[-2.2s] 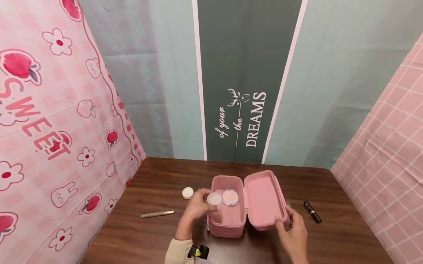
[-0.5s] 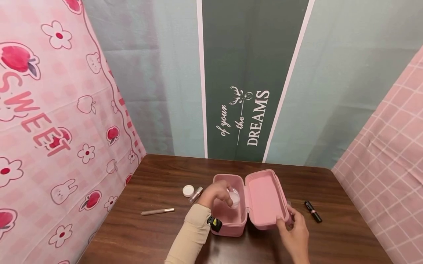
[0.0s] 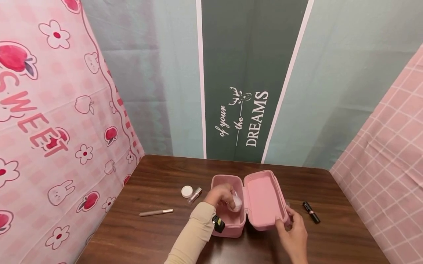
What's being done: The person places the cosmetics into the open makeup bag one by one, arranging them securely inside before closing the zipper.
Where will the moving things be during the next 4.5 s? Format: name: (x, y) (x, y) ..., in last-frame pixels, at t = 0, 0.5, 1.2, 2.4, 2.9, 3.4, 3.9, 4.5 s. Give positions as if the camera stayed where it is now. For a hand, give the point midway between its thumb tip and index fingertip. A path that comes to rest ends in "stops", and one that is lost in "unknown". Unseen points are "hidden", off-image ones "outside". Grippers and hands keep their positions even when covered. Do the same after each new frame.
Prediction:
translucent pale pink round jar: (237, 204) (236, 202) (234, 211) stops
left hand: (237, 208) (237, 206) (241, 207) (229, 205) (226, 206) (215, 204) (207, 204) (199, 207)

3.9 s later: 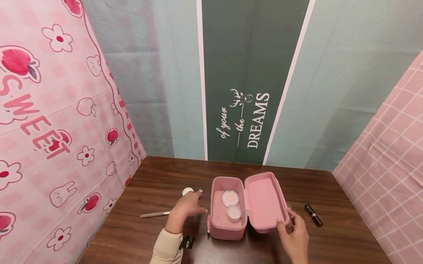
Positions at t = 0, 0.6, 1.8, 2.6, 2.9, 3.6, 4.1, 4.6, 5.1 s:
left hand: (208, 206) (200, 209) (191, 200) stops

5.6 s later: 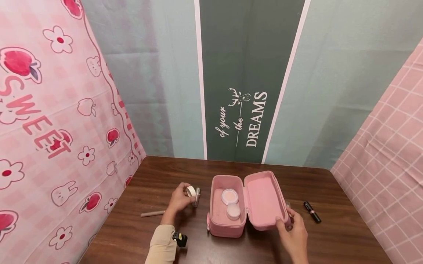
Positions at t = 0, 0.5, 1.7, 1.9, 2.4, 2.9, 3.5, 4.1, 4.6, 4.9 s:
small white round concealer pot: (190, 191) (196, 191) (209, 192) (209, 193) (215, 195) (223, 195) (229, 200) (234, 209) (235, 212) (233, 215)
left hand: (195, 195) (200, 194) (211, 197) (213, 198) (216, 199) (224, 200) (230, 204) (234, 211) (235, 215) (233, 216)

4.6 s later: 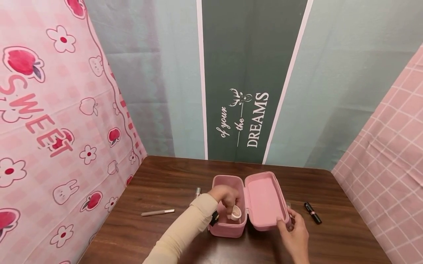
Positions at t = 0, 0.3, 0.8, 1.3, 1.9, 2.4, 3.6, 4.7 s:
small white round concealer pot: (236, 213) (234, 215) (232, 221) stops
left hand: (235, 215) (234, 216) (237, 218) (238, 215) (232, 200) (229, 202) (215, 204) (201, 212)

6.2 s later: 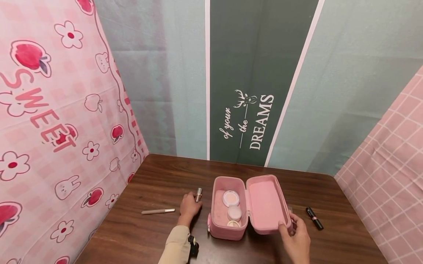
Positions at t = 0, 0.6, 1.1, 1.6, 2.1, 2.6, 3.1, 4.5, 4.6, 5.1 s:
metallic lip gloss tube: (198, 196) (198, 196) (196, 193) (202, 195) (206, 192) (211, 190) (216, 190) (219, 212) stops
left hand: (202, 202) (201, 202) (200, 199) (205, 203) (208, 201) (213, 199) (220, 201) (225, 197) stops

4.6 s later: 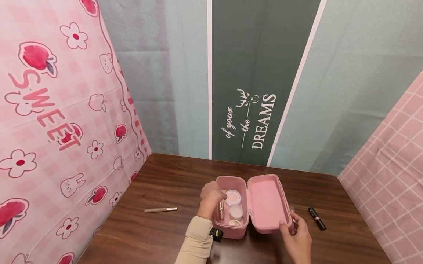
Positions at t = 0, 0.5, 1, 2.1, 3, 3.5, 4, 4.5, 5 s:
left hand: (226, 196) (227, 199) (219, 199) (206, 208) (189, 210) (179, 211) (171, 214) (167, 215) (167, 217)

